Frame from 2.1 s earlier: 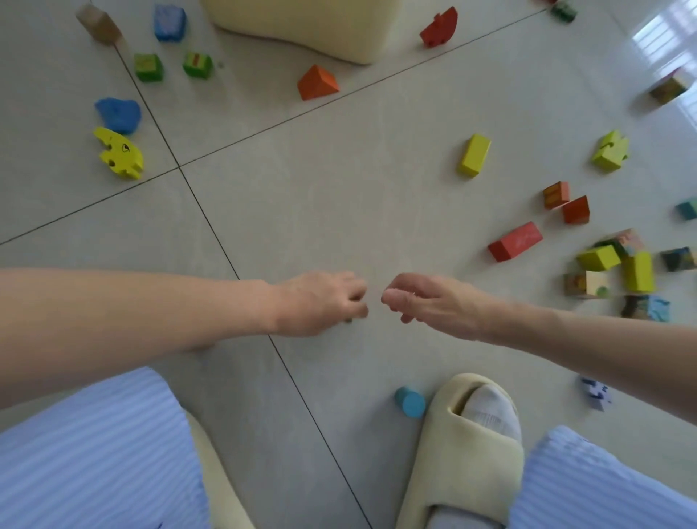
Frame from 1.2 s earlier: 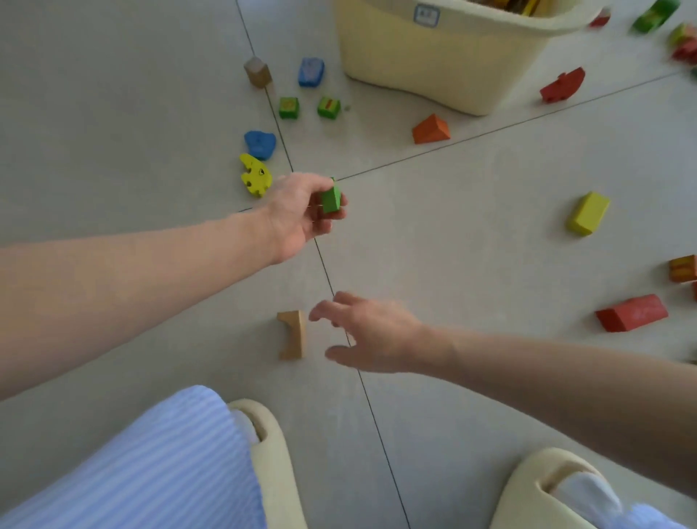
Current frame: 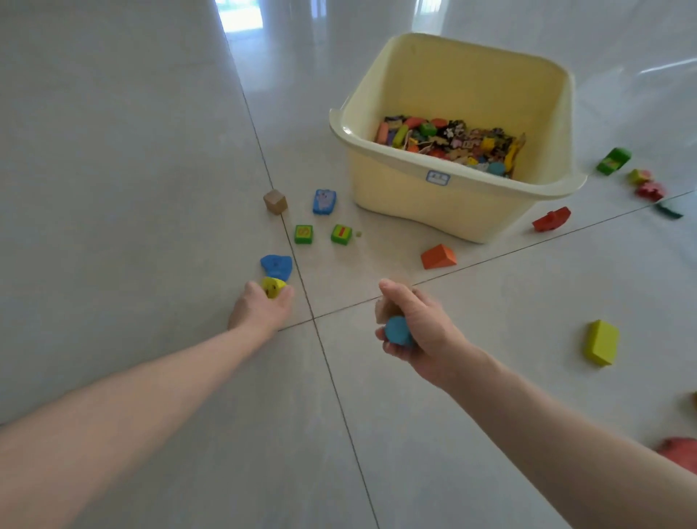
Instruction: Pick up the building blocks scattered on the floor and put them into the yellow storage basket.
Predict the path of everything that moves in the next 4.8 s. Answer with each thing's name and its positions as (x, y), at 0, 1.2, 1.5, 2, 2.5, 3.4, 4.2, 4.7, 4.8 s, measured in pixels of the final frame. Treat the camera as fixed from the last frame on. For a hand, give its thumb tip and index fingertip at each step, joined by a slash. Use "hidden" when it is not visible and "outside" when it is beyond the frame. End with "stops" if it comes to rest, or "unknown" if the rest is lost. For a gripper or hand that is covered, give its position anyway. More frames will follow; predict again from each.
wooden arch block: (386, 309) (474, 152) stops
yellow spotted animal piece: (272, 287) (443, 154) stops
long red block: (680, 453) (680, 453) (688, 460) (565, 338) (537, 339) (630, 340) (454, 242) (420, 154) (420, 154)
yellow rectangular block: (601, 342) (601, 342) (601, 342) (601, 342) (630, 344) outside (645, 294) hidden hidden
small orange block: outside outside outside outside outside outside (605, 268) hidden hidden
left hand: (292, 283)/(271, 294) outside outside/(683, 421) (592, 336)/(598, 329) (579, 344)/(583, 332) outside (539, 226)/(531, 232) (493, 172)/(473, 177) (463, 210)/(455, 208)
right hand: (376, 285)/(380, 297) outside outside (623, 336)/(627, 316) (620, 347)/(617, 336) outside (644, 250)/(605, 261) (654, 240)/(583, 261) (633, 256)/(570, 269)

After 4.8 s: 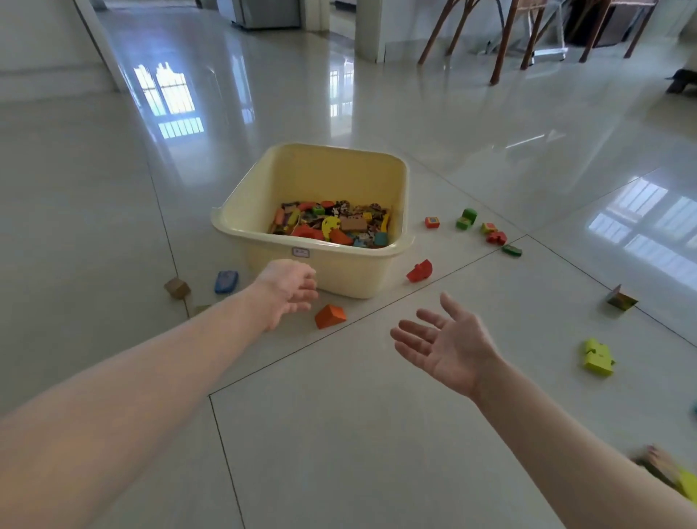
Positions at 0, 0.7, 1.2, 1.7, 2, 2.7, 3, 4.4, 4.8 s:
flat blue shaped piece: (179, 349) (183, 348) (134, 313) (128, 302) (184, 290) (208, 313) (234, 318) (314, 212) (314, 212)
small green cube with red stripe: (240, 309) (240, 309) (236, 315) (248, 328) (257, 337) (283, 364) (298, 356) hidden hidden
small green cube with yellow face: (204, 314) (204, 314) (204, 314) (201, 323) (230, 338) (275, 358) (289, 348) hidden hidden
plain wooden cube: (178, 288) (178, 288) (178, 288) (178, 288) (188, 291) (213, 298) hidden (285, 211) (285, 211)
left hand: (311, 276)/(313, 275) (190, 353)/(175, 334) (106, 298)/(138, 302) (126, 283)/(124, 298) (173, 282)/(171, 276) (195, 313)/(196, 293) (214, 316)/(217, 289) (243, 288)/(235, 262) (234, 297)/(237, 293)
right hand: (434, 294)/(409, 310) (243, 319)/(243, 331) (224, 322)/(229, 299) (188, 331)/(187, 306) (204, 335)/(209, 338) (270, 342)/(258, 347) (285, 331)/(274, 336) (283, 345)/(292, 323) (319, 325)/(318, 297)

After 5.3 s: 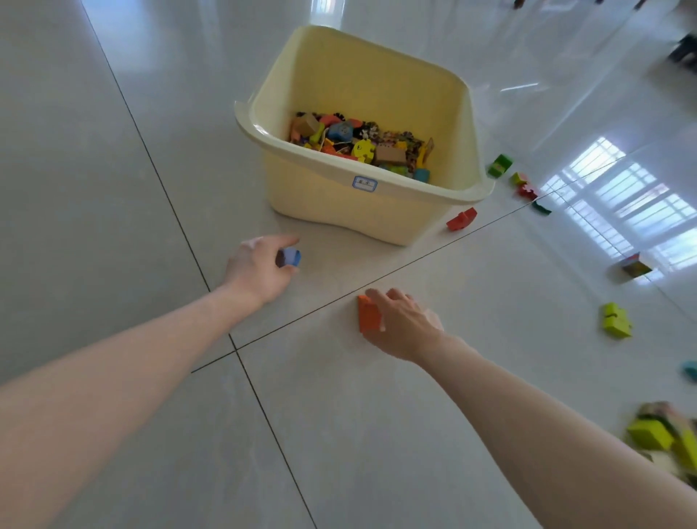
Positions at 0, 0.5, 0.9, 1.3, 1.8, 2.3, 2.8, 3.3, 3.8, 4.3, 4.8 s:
blue animal picture tile: (289, 257) (380, 304) (688, 439) (678, 455) (669, 470) (533, 376) hidden hidden hidden hidden hidden
orange triangular prism: (369, 314) (469, 369) outside outside outside (627, 443) (475, 174) hidden hidden hidden hidden
wooden picture cube with green dot: hidden hidden (647, 467) (647, 467) (671, 431) (522, 337) hidden hidden hidden hidden hidden
lavender piece with dark spots: hidden outside outside outside (658, 520) (609, 423) hidden hidden hidden hidden hidden
left hand: (291, 262)/(294, 235) (400, 310)/(408, 261) outside (690, 494)/(661, 448) (691, 436)/(685, 441) (528, 331)/(552, 345) (470, 87)/(468, 95) outside (678, 458)/(675, 425) (653, 415)/(683, 425) (682, 429)/(659, 395)
right hand: (367, 323)/(365, 294) (481, 389)/(456, 350) outside outside outside (619, 414)/(621, 413) (622, 151)/(537, 192) outside outside outside outside

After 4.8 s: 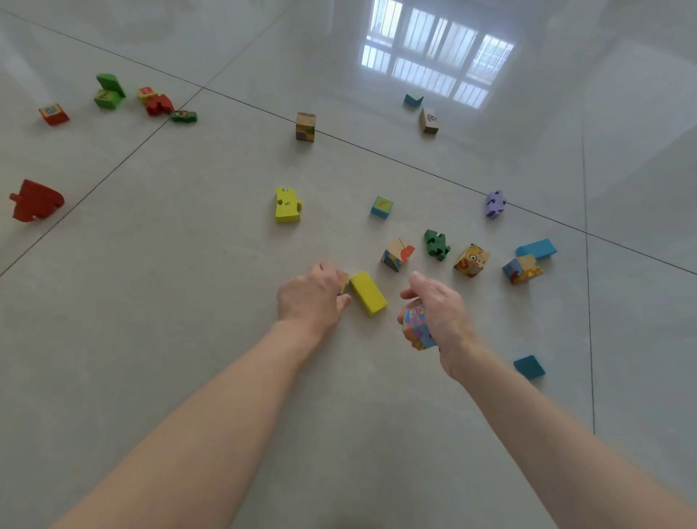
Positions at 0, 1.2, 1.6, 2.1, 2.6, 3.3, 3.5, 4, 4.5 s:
blue picture cube: (418, 326) outside hidden hidden hidden hidden hidden hidden hidden
pink picture cube: (341, 280) outside hidden hidden hidden hidden hidden hidden hidden
long yellow block: (367, 292) outside outside hidden hidden hidden hidden hidden hidden
picture cube with red patch: (397, 254) (397, 254) (397, 254) (397, 254) (397, 254) (399, 268) (399, 275) (374, 260) hidden
orange animal face cube: (472, 260) (472, 260) (472, 260) (472, 260) (472, 260) (472, 260) (466, 255) (496, 284) (533, 321)
dark green puzzle piece: (436, 244) (436, 244) (436, 244) (436, 244) (436, 244) (436, 244) (436, 244) (436, 244) (543, 282)
left hand: (350, 287)/(326, 265) outside outside (249, 255)/(262, 256) (413, 255)/(417, 235) (393, 271)/(397, 252) (399, 276)/(399, 251) (380, 247)/(369, 248) (479, 294)/(476, 295)
right hand: (407, 272)/(401, 299) outside outside (340, 288)/(330, 299) (471, 286)/(461, 288) (462, 250)/(474, 229) (463, 247)/(466, 232) (419, 230)/(453, 232) (536, 282)/(531, 283)

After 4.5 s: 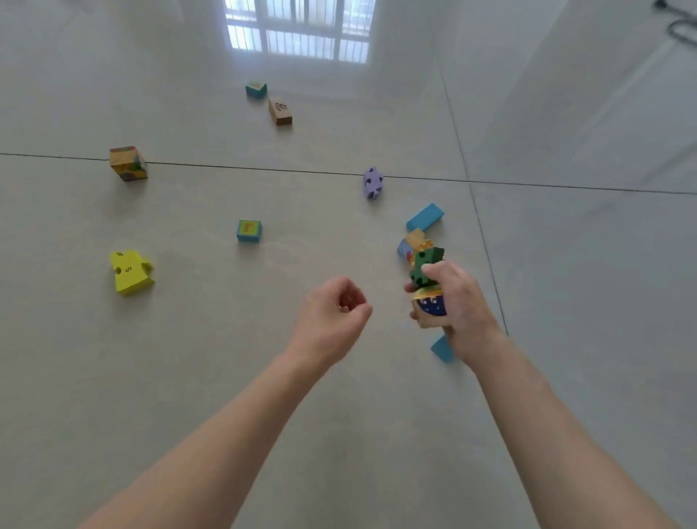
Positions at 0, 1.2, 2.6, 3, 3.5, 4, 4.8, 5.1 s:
orange animal face cube: (431, 307) outside hidden hidden hidden hidden hidden hidden
dark green puzzle piece: (426, 266) outside hidden hidden hidden hidden outside outside
teal wedge block: (442, 349) hidden hidden hidden hidden hidden outside outside
red rounded puzzle piece: hidden hidden outside outside (191, 190) (226, 240) outside outside
yellow puzzle block: (132, 272) (132, 272) (132, 272) (126, 274) (314, 240) (436, 286) outside outside
small blue cube with green face: (249, 230) (249, 230) (249, 230) (249, 230) (249, 230) (247, 227) outside hidden
blue and orange picture cube: (413, 245) (413, 245) (413, 245) (413, 245) (413, 245) (415, 242) outside outside
right hand: (420, 268)/(414, 272) outside (63, 237)/(66, 236) (107, 305)/(87, 261) (294, 215)/(278, 204) (391, 235)/(432, 218) outside unknown

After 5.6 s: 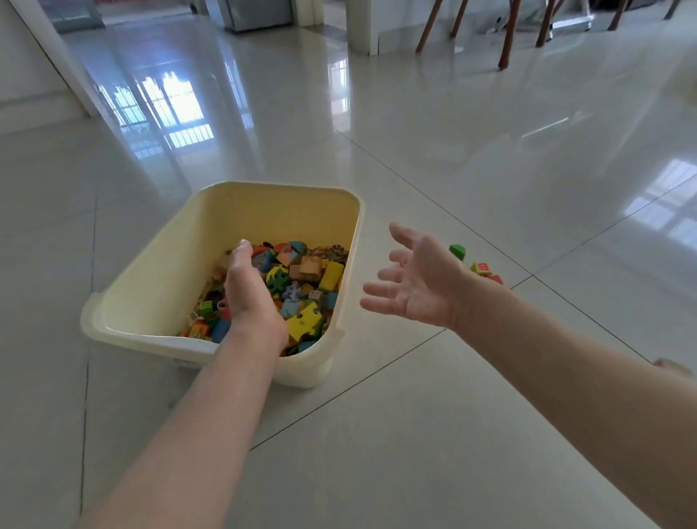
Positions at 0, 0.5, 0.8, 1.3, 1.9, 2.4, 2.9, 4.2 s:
yellow-brown picture cube: (667, 375) (667, 375) (667, 375) (667, 375) (667, 375) (667, 375) (679, 389) hidden
left hand: (249, 241)/(251, 252) (667, 377)/(665, 362) outside outside outside outside (696, 384)/(677, 382) (385, 213)/(391, 207)
right hand: (382, 232)/(383, 255) outside/(681, 417) outside outside outside outside outside (476, 244)/(468, 254)

